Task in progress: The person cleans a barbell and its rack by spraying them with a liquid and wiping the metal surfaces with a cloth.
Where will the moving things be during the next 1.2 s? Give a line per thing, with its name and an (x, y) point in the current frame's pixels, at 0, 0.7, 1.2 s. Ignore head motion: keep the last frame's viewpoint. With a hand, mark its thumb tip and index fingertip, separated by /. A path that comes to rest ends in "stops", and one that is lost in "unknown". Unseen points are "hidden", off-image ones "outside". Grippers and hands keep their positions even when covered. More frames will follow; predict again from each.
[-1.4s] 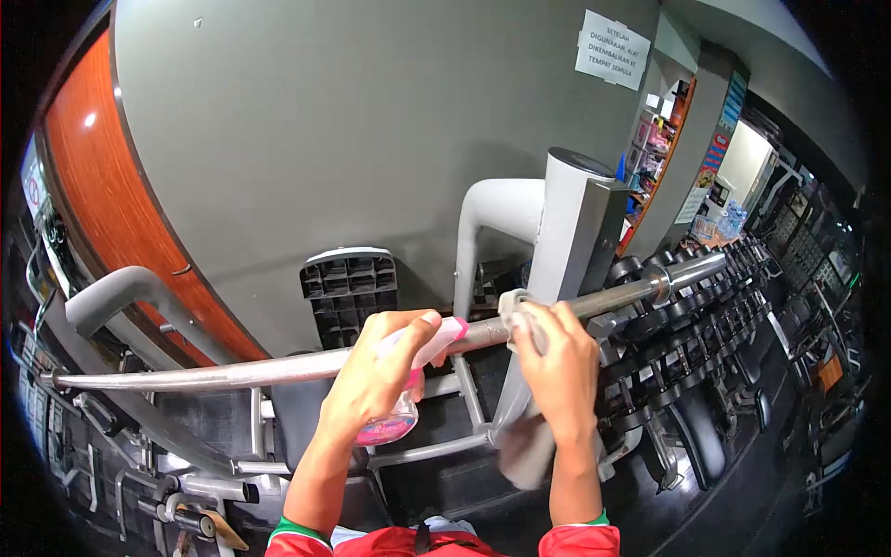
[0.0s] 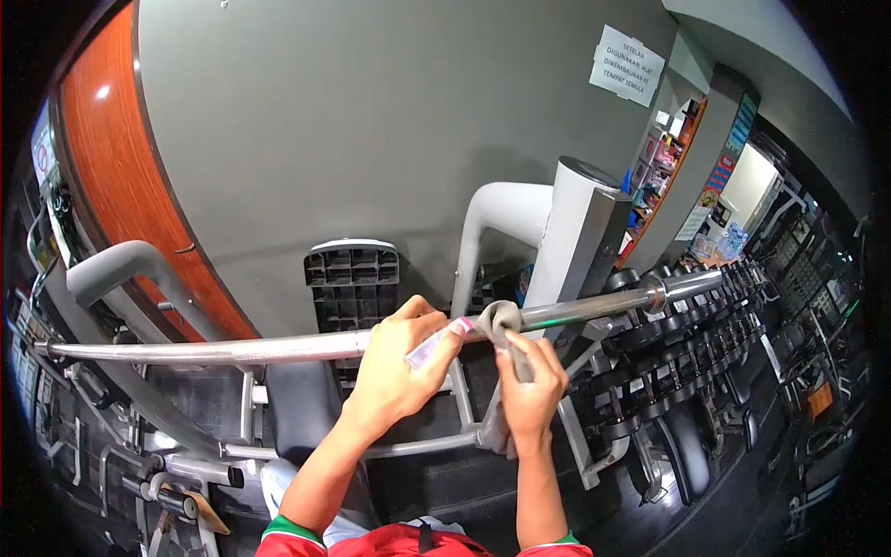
gray cleaning cloth: (504, 337) (495, 367) (472, 375)
right hand: (503, 351)/(511, 333) (513, 347)/(515, 341) (499, 342)/(490, 338)

